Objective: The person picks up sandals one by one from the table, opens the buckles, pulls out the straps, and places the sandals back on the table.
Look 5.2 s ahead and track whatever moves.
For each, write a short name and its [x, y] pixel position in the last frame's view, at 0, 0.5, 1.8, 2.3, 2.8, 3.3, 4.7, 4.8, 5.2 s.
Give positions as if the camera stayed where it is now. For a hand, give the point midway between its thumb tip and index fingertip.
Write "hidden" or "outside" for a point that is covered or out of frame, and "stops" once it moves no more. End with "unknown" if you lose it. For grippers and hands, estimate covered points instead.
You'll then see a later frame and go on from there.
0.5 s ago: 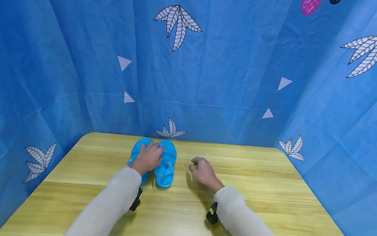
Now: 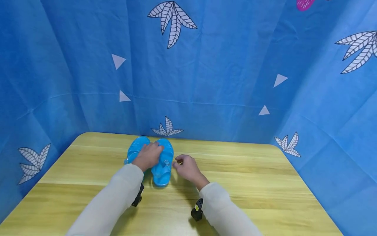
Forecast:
blue plastic sandal: [163, 163] [162, 163] [171, 173] [176, 185] [177, 193] [178, 201] stops
left hand: [163, 153] [161, 155] [169, 159] [174, 169] [175, 178] [176, 186] [182, 191] [184, 196] [188, 204]
right hand: [175, 160] [168, 161] [175, 173] [181, 185] [182, 195] [184, 203] [186, 206] [186, 207] [190, 211]

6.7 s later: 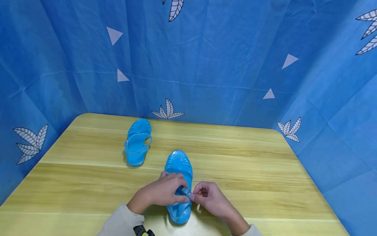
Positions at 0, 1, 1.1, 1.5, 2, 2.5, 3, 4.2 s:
right hand: [193, 195] [195, 194] [195, 194] [194, 193] [193, 194] [197, 189] [196, 188] [193, 186]

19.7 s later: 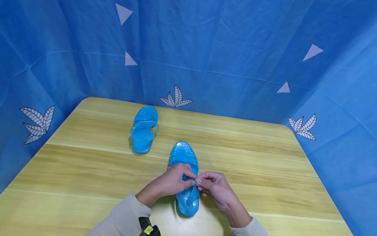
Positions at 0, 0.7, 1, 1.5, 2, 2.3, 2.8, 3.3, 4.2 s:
left hand: [198, 181] [197, 180] [193, 181] [190, 178] [188, 178] [188, 177] stops

